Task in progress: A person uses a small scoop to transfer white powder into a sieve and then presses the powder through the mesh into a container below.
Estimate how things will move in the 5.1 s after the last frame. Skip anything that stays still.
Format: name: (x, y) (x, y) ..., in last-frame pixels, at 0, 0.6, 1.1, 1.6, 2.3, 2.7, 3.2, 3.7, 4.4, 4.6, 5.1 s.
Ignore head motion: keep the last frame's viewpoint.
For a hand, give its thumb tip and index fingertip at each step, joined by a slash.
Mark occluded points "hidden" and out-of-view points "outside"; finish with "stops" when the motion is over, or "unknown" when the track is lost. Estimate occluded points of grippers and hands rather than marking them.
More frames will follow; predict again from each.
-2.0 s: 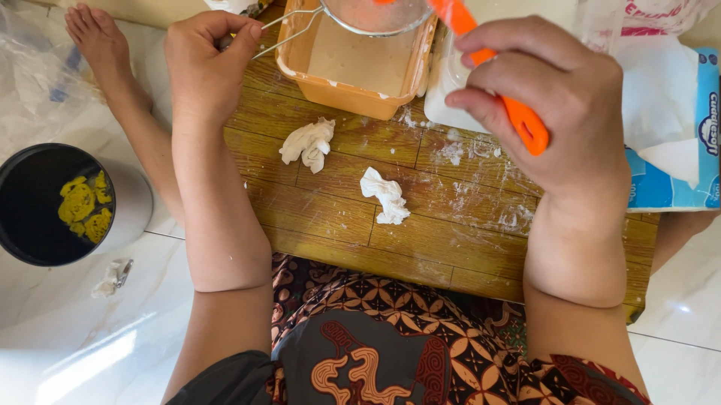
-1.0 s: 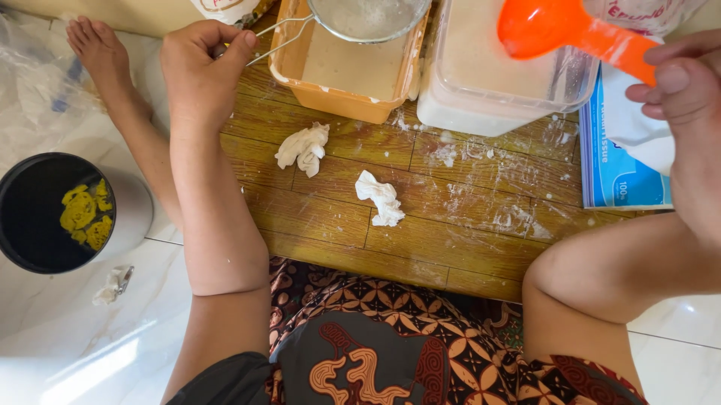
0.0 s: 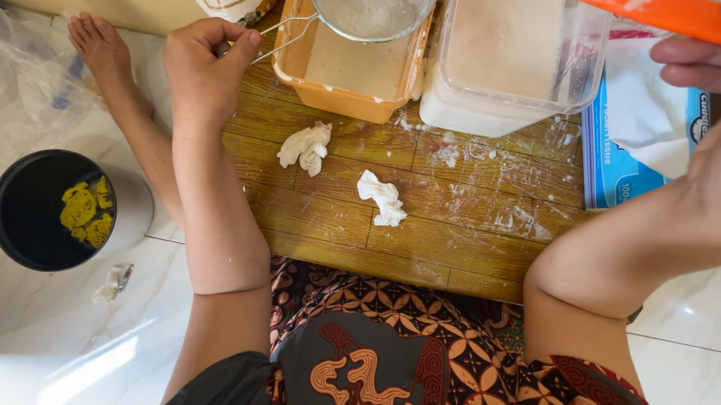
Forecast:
orange plastic ladle: (538, 37) (455, 17) (436, 28) (456, 10) (439, 17) (452, 18) (469, 18) (472, 19) (422, 17) (429, 18) (445, 18)

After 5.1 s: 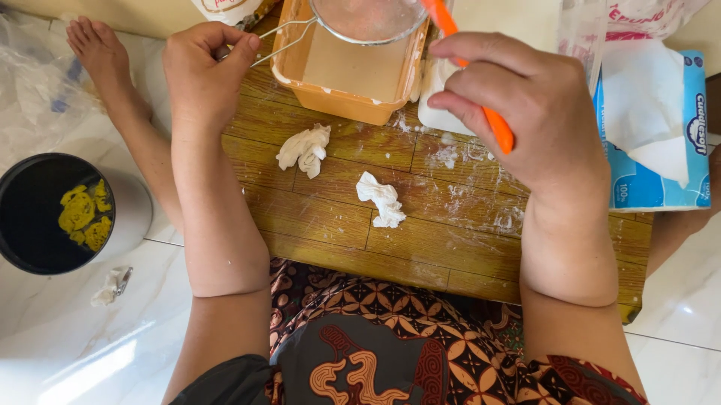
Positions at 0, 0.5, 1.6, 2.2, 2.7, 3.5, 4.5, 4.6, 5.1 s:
orange plastic ladle: (442, 17) (450, 27) (582, 27) (624, 9) (457, 25) (435, 18) (617, 13) (641, 12) (695, 6)
left hand: (252, 44)/(250, 46) (252, 46)/(249, 48) (249, 48)/(247, 50) (248, 47)/(246, 49) (250, 47)/(248, 48) (250, 45)/(247, 47) (244, 22)/(241, 34) (237, 13)/(242, 27) (216, 9)/(230, 25)
right hand: (429, 92)/(456, 93) (452, 111)/(479, 111) (720, 26)/(679, 38) outside/(676, 33) (451, 79)/(478, 76) (427, 96)/(455, 98) (617, 28)/(609, 41) (655, 25)/(635, 37) outside/(701, 11)

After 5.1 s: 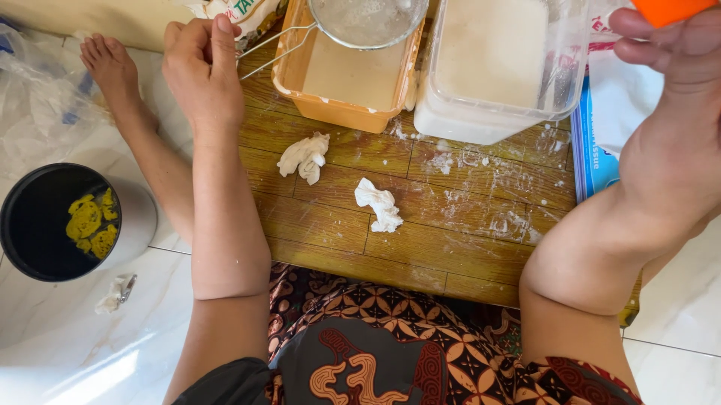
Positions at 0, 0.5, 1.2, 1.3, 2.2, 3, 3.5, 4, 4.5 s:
orange plastic ladle: (667, 10) (590, 36) (555, 58) (559, 58) (556, 69) (624, 44) (595, 9) (447, 34) (441, 29)
left hand: (222, 20)/(235, 35) (277, 74)/(282, 70) (185, 10)/(197, 14) (176, 7)/(195, 20) (197, 44)/(170, 25) (208, 43)/(189, 23) (216, 47)/(192, 26) (224, 48)/(197, 23) (226, 48)/(199, 22)
right hand: (700, 29)/(673, 15) (659, 19)/(640, 35) (626, 28)/(619, 50) (631, 28)/(622, 50) (614, 40)/(613, 60) outside/(714, 66) outside/(699, 69) (462, 76)/(478, 83) (427, 112)/(454, 114)

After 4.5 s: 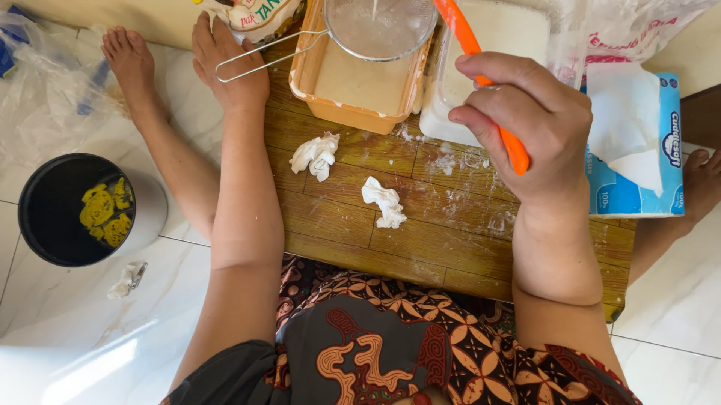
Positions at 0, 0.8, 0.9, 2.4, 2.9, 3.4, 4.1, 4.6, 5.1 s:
orange plastic ladle: (460, 28) (601, 39) (595, 53) (567, 59) (617, 31) (637, 35) (450, 32) (429, 31) (464, 34)
left hand: (243, 46)/(219, 19) (272, 54)/(238, 10) (272, 55)/(240, 7) (265, 54)/(240, 16) (265, 54)/(240, 17) (267, 54)/(241, 17) (269, 54)/(242, 17) (269, 53)/(244, 16) (256, 41)/(237, 16)
right hand: (443, 106)/(468, 109) (683, 69)/(651, 76) (670, 55)/(647, 62) (719, 53)/(666, 73) outside/(693, 62) outside/(694, 57) (438, 87)/(458, 91) (422, 88)/(441, 95) (457, 91)/(477, 93)

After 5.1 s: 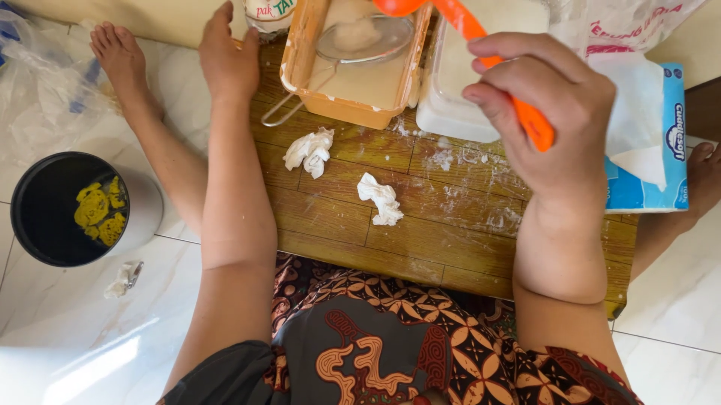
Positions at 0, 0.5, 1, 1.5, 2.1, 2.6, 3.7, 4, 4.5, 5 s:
orange plastic ladle: (467, 25) (534, 16) (632, 28) (578, 48) (569, 45) (584, 19) (611, 27) (629, 14) outside (399, 7)
metal wire-handled sieve: (357, 43) (357, 43) (354, 39) (358, 51) (363, 16) outside outside outside stops
left hand: (250, 34)/(229, 8) (279, 79)/(257, 57) (292, 107)/(301, 72) (282, 96)/(284, 80) (278, 103)/(277, 59) (267, 88)/(265, 33) (288, 70)/(268, 92) (291, 65)/(268, 93) (296, 64)/(271, 91) (296, 71)/(272, 98)
right hand: (459, 86)/(481, 88) (539, 66)/(559, 75) (647, 46)/(634, 66) (576, 98)/(591, 108) (577, 120)/(578, 118) (618, 119)/(603, 110) outside/(712, 50) outside (455, 34)/(465, 43) (407, 71)/(420, 77)

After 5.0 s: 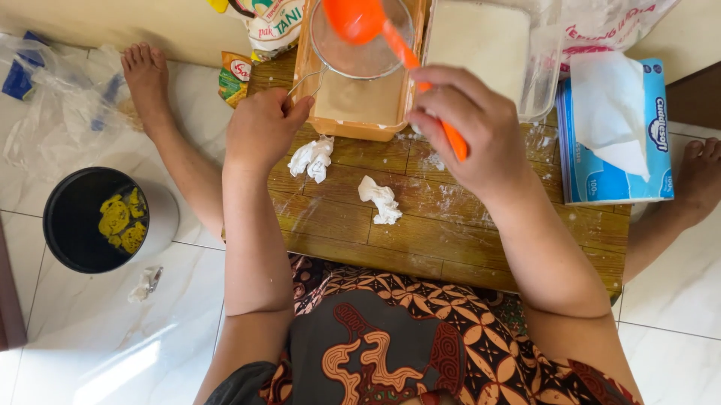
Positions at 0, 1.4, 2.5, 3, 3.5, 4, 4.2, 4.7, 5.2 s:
orange plastic ladle: (400, 48) (553, 63) (530, 40) (453, 41) (455, 41) (425, 43) (426, 47) (422, 68) (593, 57)
right hand: (409, 102)/(422, 107) (630, 44)/(613, 55) (608, 64)/(587, 56) (449, 85)/(468, 83) (450, 94)/(464, 91) (423, 115)/(437, 109) (426, 118)/(439, 110) (440, 138)/(450, 129) (679, 94)/(639, 77)

